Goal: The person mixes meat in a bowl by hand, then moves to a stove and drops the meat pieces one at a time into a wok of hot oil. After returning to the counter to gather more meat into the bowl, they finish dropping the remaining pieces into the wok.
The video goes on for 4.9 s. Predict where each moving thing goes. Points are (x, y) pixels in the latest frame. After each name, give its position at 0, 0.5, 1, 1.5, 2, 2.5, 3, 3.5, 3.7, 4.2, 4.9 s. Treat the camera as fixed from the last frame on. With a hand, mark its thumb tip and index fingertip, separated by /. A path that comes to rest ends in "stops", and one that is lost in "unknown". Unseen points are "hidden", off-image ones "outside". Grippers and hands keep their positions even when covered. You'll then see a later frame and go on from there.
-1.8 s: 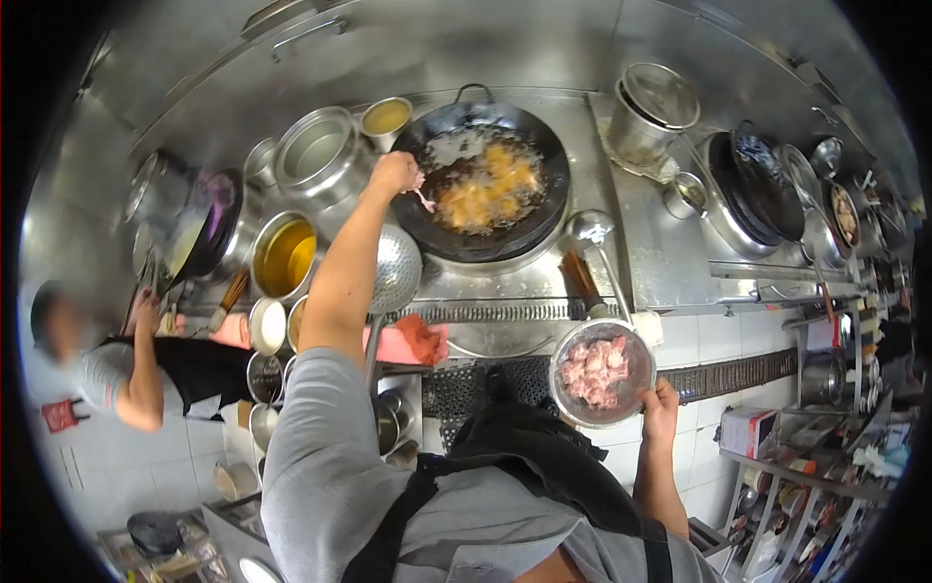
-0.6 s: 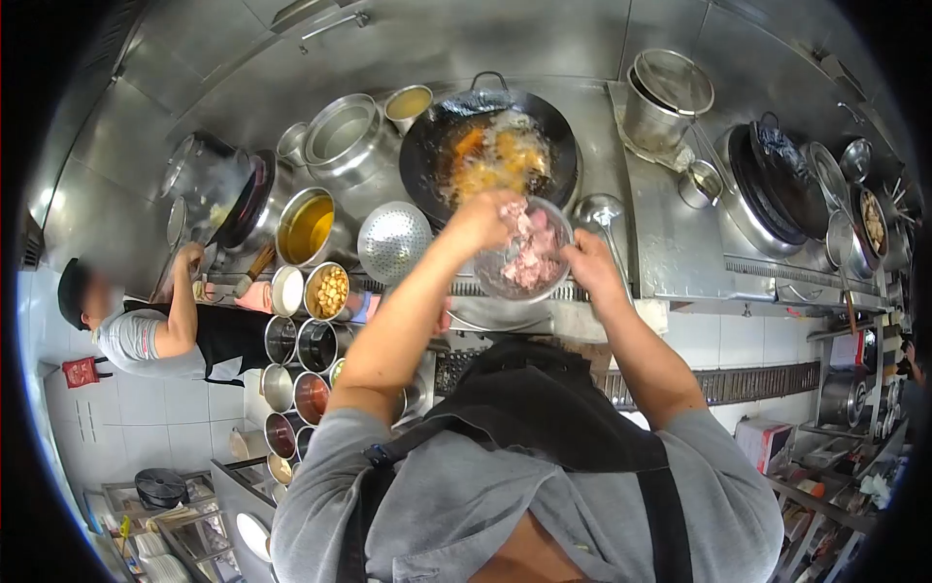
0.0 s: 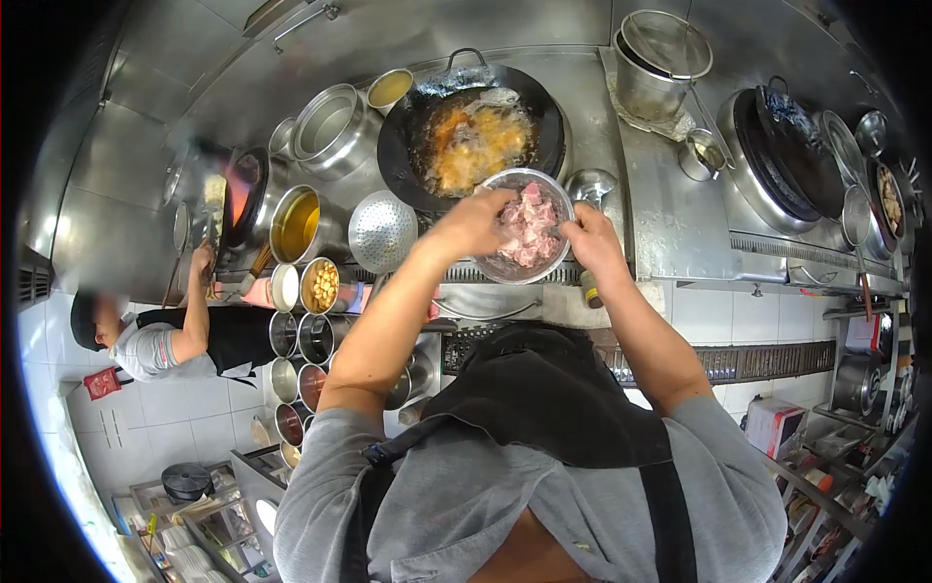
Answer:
round metal bowl: (521, 226) (510, 229) (482, 231) (548, 261) (557, 275) (490, 220) (499, 219) (501, 233) (502, 235) (544, 233) (608, 294)
handful of raw pink meat: hidden (482, 214) (403, 185) (403, 165) hidden hidden hidden hidden hidden hidden hidden
handful of raw pink meat: hidden hidden hidden hidden hidden hidden hidden hidden hidden (505, 159) (501, 104)
left hand: (507, 223)/(513, 193) (476, 217)/(476, 197) (398, 164)/(398, 156) (395, 147)/(398, 137) (424, 63)/(427, 50) (513, 235)/(519, 202) (502, 205)/(514, 191) (514, 239)/(509, 227) (515, 239)/(508, 222) (513, 162)/(517, 147) (507, 79)/(520, 67)
right hand: (566, 222)/(571, 222) (555, 221)/(560, 221) (522, 224)/(522, 221) (588, 275)/(590, 282) (596, 296)/(598, 304) (536, 223)/(545, 224) (542, 216)/(548, 213) (542, 230)/(550, 230) (543, 232)/(552, 233) (588, 242)/(597, 246) (646, 317)/(649, 327)

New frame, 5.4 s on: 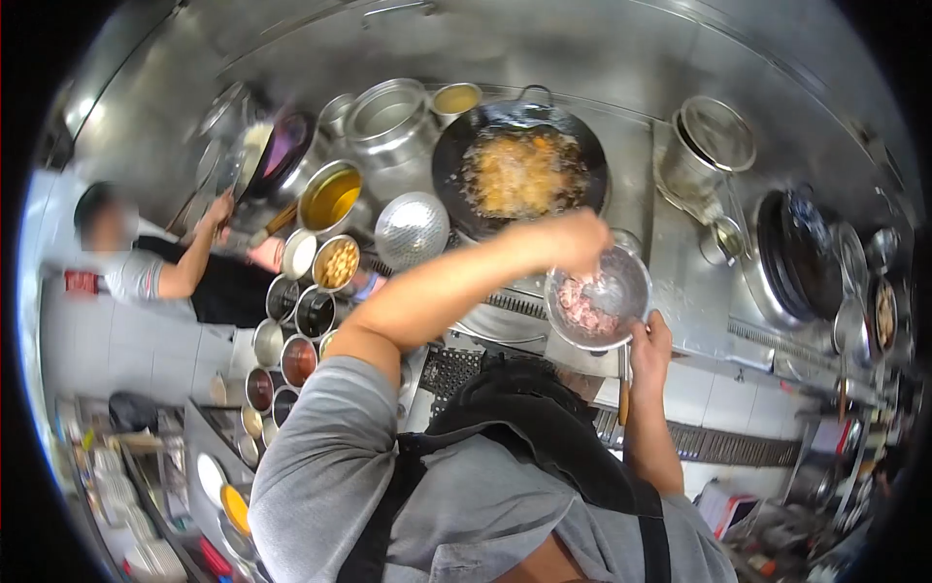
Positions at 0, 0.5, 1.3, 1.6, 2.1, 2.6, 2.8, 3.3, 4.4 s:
round metal bowl: (597, 296) (601, 310) (546, 257) (543, 253) (548, 263) (576, 291) (576, 292) (540, 242) (620, 323)
handful of raw pink meat: hidden hidden (557, 274) (537, 254) (476, 192) (476, 145) hidden hidden hidden
handful of raw pink meat: hidden hidden hidden hidden (549, 278) (572, 306) (573, 306) (560, 262) (584, 182)
left hand: (593, 254)/(608, 238) (609, 330)/(611, 299) (548, 272)/(563, 256) (530, 253)/(539, 243) (469, 187)/(477, 181) (478, 125)/(488, 113) (498, 90)/(510, 75) (560, 272)/(572, 245) (582, 176)/(588, 166)
right hand: (639, 325)/(643, 333) (644, 331)/(648, 337) (593, 262)/(600, 265) (583, 258)/(591, 263) (587, 274)/(596, 283) (611, 311)/(611, 315) (610, 313)/(612, 315) (584, 255)/(591, 259) (653, 351)/(652, 360)

